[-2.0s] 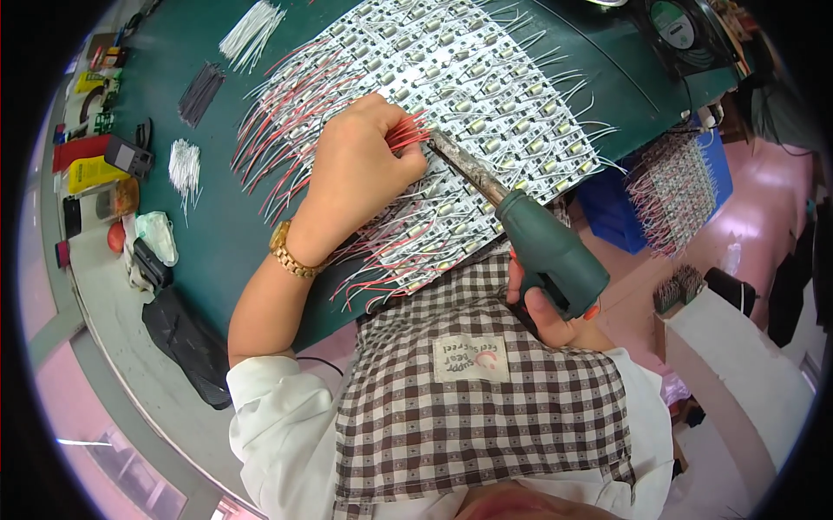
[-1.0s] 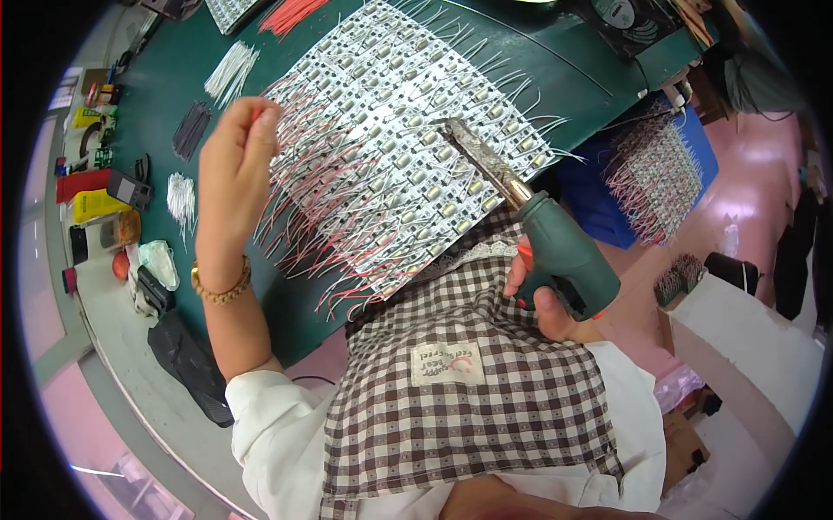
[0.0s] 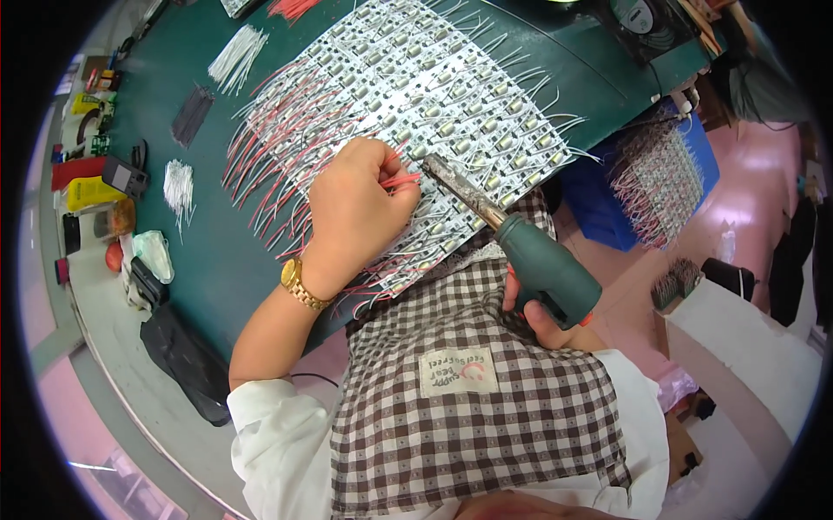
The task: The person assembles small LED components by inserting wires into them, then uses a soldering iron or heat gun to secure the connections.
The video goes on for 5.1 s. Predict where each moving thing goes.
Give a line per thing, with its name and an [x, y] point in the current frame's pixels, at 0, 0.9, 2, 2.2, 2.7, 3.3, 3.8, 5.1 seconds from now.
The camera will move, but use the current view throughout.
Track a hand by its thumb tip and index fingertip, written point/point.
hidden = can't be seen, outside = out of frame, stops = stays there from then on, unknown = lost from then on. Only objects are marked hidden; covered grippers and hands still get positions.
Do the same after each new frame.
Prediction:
green soldering gun: [531, 252] [589, 269] [548, 276] [547, 275] [551, 278] [562, 277] [568, 293] [576, 293]
small bunch of red wires: [398, 181] [400, 184] [415, 199] [415, 198] [419, 198] [408, 191] [430, 209] [435, 212]
left hand: [400, 179]/[390, 177] [403, 183]/[390, 177] [414, 199]/[406, 195] unknown
right hand: [518, 308]/[510, 282] [537, 322]/[534, 256] [539, 324]/[528, 287] [535, 325]/[528, 303] [531, 333]/[531, 293] [551, 331]/[532, 269] [560, 344]/[550, 295] [550, 339]/[550, 314]

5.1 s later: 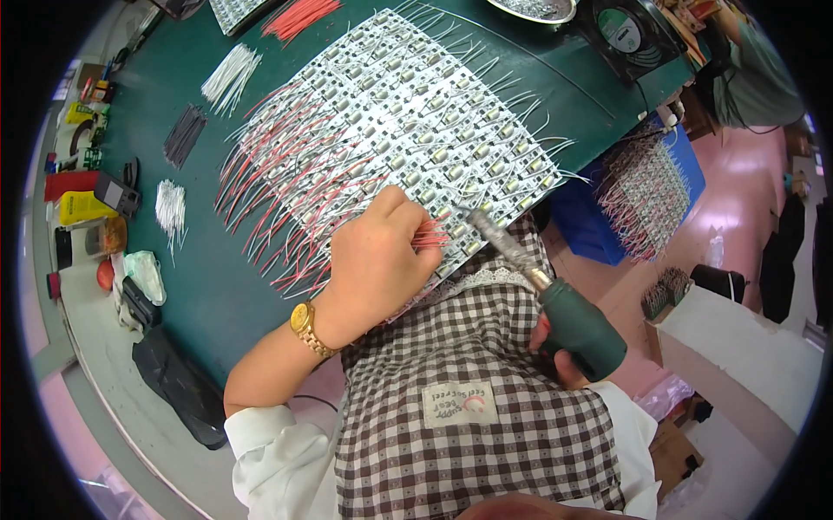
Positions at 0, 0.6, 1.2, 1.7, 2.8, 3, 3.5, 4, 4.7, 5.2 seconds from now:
green soldering gun: [569, 312] [574, 291] [568, 299] [563, 313] [538, 301] [580, 302] [570, 306] [581, 313] [544, 324] [542, 326]
small bunch of red wires: [428, 238] [405, 212] [446, 244] [426, 230] [424, 219] [427, 220] [421, 194] [434, 244] [431, 245] [440, 252]
left hand: [426, 238]/[420, 233] [395, 214]/[404, 209] [438, 248]/[440, 242] [429, 236]/[422, 235] [426, 223]/[419, 221] [426, 227]/[419, 225] [396, 200]/[431, 180] [432, 247]/[428, 244] [427, 251]/[422, 253] [429, 260]/[427, 261]
right hand: [545, 358]/[544, 334] [558, 344]/[541, 290] [550, 349]/[542, 298] [547, 357]/[543, 341] [520, 348]/[524, 338] [547, 351]/[546, 317] [547, 348]/[542, 327] [562, 360]/[552, 315] [530, 371]/[527, 335] [531, 373]/[534, 336]

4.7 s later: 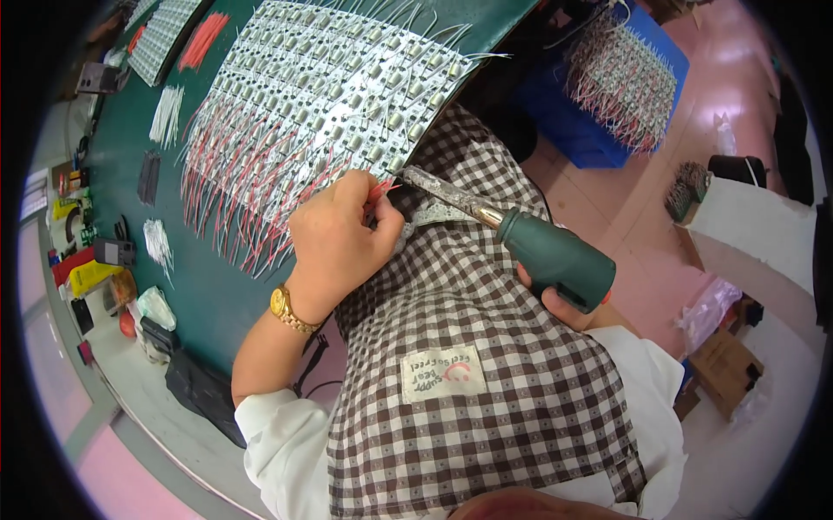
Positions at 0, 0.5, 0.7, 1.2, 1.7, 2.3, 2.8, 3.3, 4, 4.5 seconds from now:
green soldering gun: [538, 244] [536, 248] [537, 252] [572, 259] [588, 233] [403, 121] [207, 198] [276, 171] [325, 157] [331, 193]
small bunch of red wires: [380, 191] [392, 196] [394, 196] [401, 200] [362, 271] [380, 245] [243, 253] [305, 240] [327, 234] [317, 261]
thin metal rod: outside outside outside outside outside outside outside outside outside [525, 91]
left hand: [379, 199]/[372, 202] [385, 208]/[379, 208] [387, 209]/[381, 208] [393, 210]/[384, 210] [364, 272]/[333, 296] [430, 275]/[411, 188] [328, 259]/[301, 188] [361, 238]/[345, 203] [376, 254]/[367, 211] [358, 279]/[360, 232]
right hand: [535, 301]/[522, 262] [537, 304]/[529, 261] [533, 309]/[531, 259] [551, 320]/[540, 263] [571, 284]/[557, 243] [435, 233]/[344, 169] [493, 75]/[476, 65] outside outside [551, 130]/[517, 76]

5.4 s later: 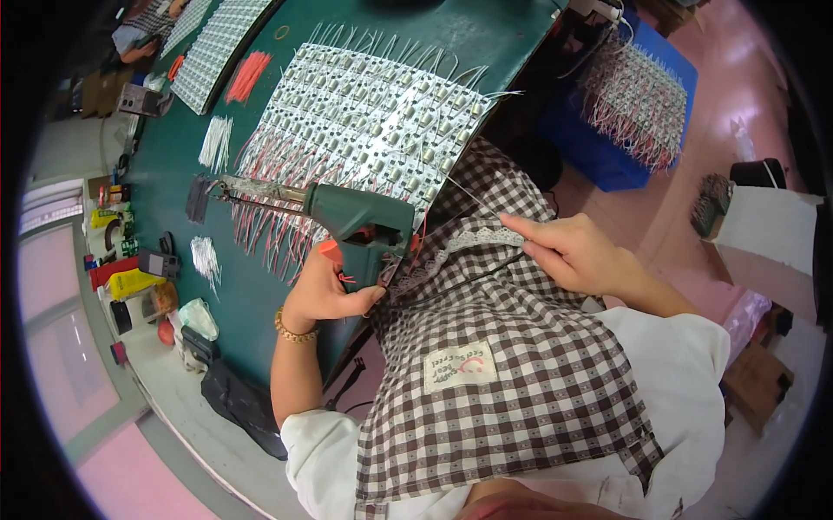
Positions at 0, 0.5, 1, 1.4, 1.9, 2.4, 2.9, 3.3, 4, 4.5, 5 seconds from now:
thin metal rod: [479, 201] [466, 191] [468, 189] [433, 173] [418, 188] [439, 149] [408, 155] [407, 162] [412, 159] [363, 136] [353, 139]
left hand: [379, 295]/[377, 263] [378, 296]/[374, 272] [380, 297]/[378, 264] [381, 301]/[381, 261] [384, 303]/[383, 261] [381, 302]/[381, 262] [380, 297]/[378, 262] [381, 297]/[376, 264] [375, 296]/[373, 250] [380, 298]/[376, 250] [383, 301]/[385, 246]
right hand: [531, 251]/[503, 218] [526, 243]/[496, 205] [536, 240]/[507, 205] [485, 213]/[456, 179] [469, 231]/[445, 196] [485, 202]/[468, 161] [475, 210]/[432, 168] [469, 217]/[430, 182] [479, 213]/[446, 176] [422, 181]/[393, 147] [431, 181]/[402, 149]

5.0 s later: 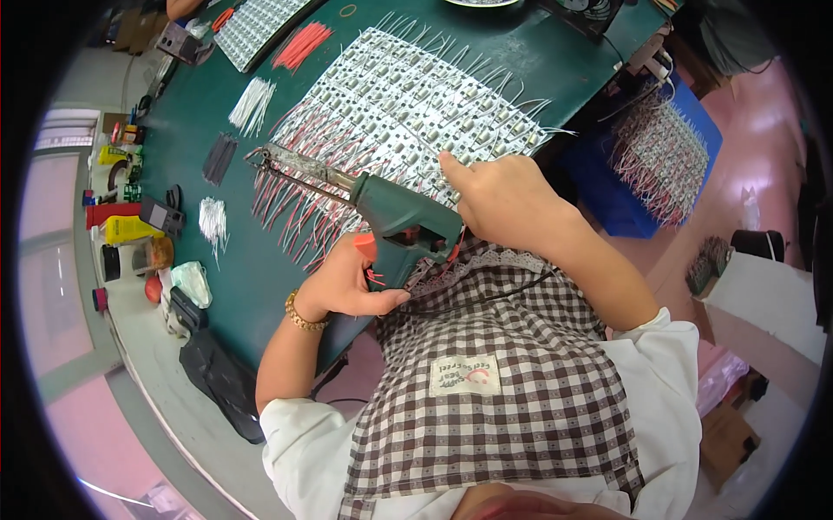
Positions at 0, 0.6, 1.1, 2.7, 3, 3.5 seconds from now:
thin metal rod: [423, 140] [393, 118] [373, 117] [321, 109] [347, 78] [355, 100]
right hand: [470, 195]/[448, 158] [433, 157]/[414, 126] [416, 149]/[394, 125] [361, 125]/[349, 113] [377, 104]/[371, 96] [399, 130]/[376, 115]

